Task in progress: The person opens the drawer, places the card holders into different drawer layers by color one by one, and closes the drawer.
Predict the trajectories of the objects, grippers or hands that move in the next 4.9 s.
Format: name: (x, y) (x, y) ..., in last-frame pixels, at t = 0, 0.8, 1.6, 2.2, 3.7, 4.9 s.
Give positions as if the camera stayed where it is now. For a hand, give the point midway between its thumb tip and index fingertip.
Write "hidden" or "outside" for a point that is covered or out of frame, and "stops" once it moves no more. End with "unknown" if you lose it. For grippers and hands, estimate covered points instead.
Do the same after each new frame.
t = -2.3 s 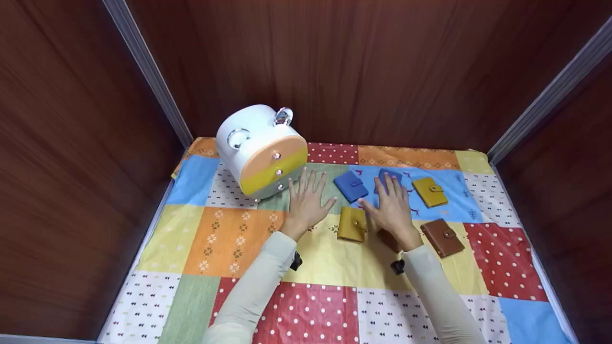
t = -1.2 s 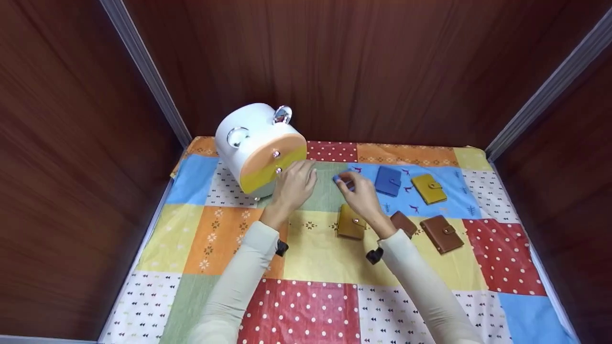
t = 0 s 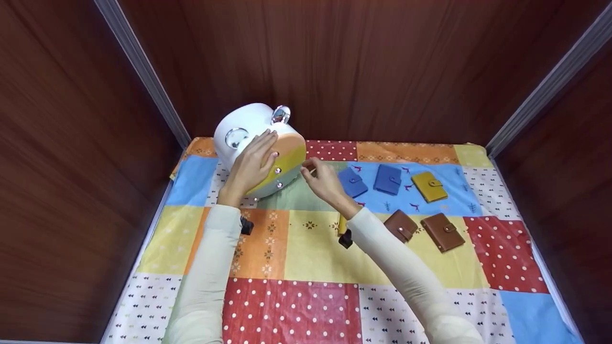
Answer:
orange drawer: (282, 148) (282, 148) (277, 145) (278, 147) (281, 160) (287, 168)
left hand: (281, 141) (272, 141) stops
right hand: (306, 164) (284, 157) (279, 153) (281, 156) (294, 168) (303, 182)

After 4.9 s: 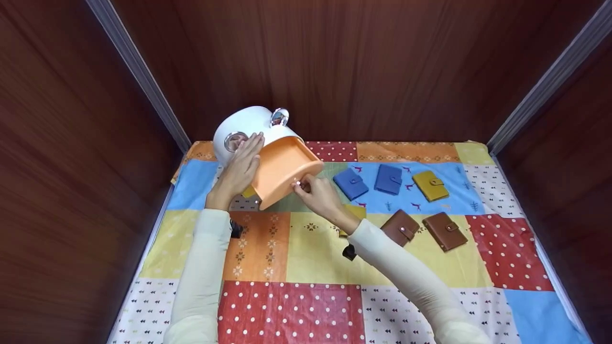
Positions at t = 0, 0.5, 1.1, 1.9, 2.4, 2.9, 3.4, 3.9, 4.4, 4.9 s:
right hand: (302, 184) (305, 187) (305, 186) (332, 171) (348, 167) (358, 168) (365, 172) (363, 176) stops

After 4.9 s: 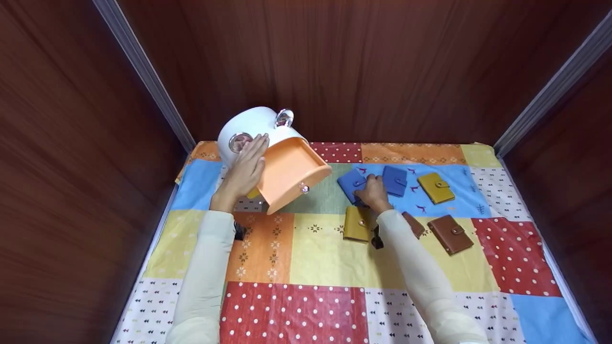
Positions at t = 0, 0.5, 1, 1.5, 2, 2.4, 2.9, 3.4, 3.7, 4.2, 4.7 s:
blue card holder: (353, 184) (353, 187) (352, 189) (352, 188) (351, 187) (351, 182) (352, 178) (352, 174) (354, 169) (355, 166) (355, 159)
right hand: (366, 182) (367, 178) (366, 181) (364, 180) (364, 179) (365, 174) (366, 169) (366, 163) (367, 160) (368, 156) (369, 148)

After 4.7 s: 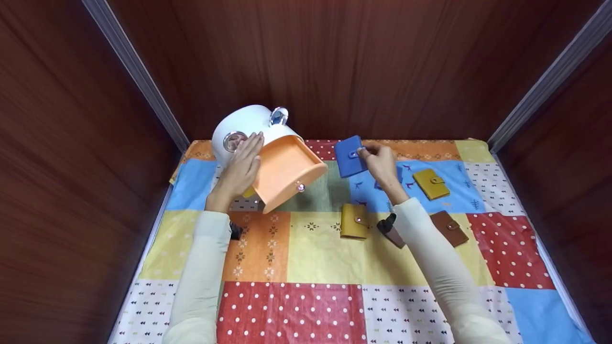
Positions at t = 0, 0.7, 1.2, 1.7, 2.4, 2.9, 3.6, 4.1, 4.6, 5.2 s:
blue card holder: (351, 157) (348, 149) (342, 146) (335, 146) (324, 143) (320, 144) (310, 144) (303, 146) (294, 150) (282, 156)
right hand: (364, 145) (363, 138) (356, 136) (349, 135) (340, 133) (335, 133) (325, 135) (317, 136) (307, 139) (296, 145)

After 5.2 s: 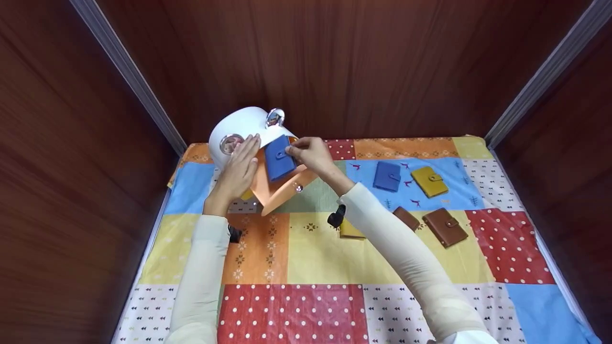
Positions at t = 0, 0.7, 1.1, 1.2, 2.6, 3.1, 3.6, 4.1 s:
blue card holder: (279, 158) (274, 162) (273, 165) (273, 166) (272, 173) stops
right hand: (293, 146) (287, 151) (285, 154) (285, 155) (303, 146) (314, 144) (328, 142) (346, 141)

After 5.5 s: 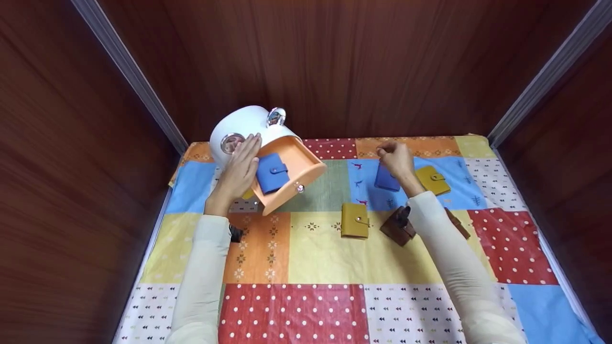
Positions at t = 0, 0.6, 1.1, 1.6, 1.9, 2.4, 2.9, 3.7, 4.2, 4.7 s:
right hand: (382, 147) (391, 152) (395, 158) (400, 163) (400, 166) (400, 174) (400, 181) (400, 185) (402, 185) (409, 174)

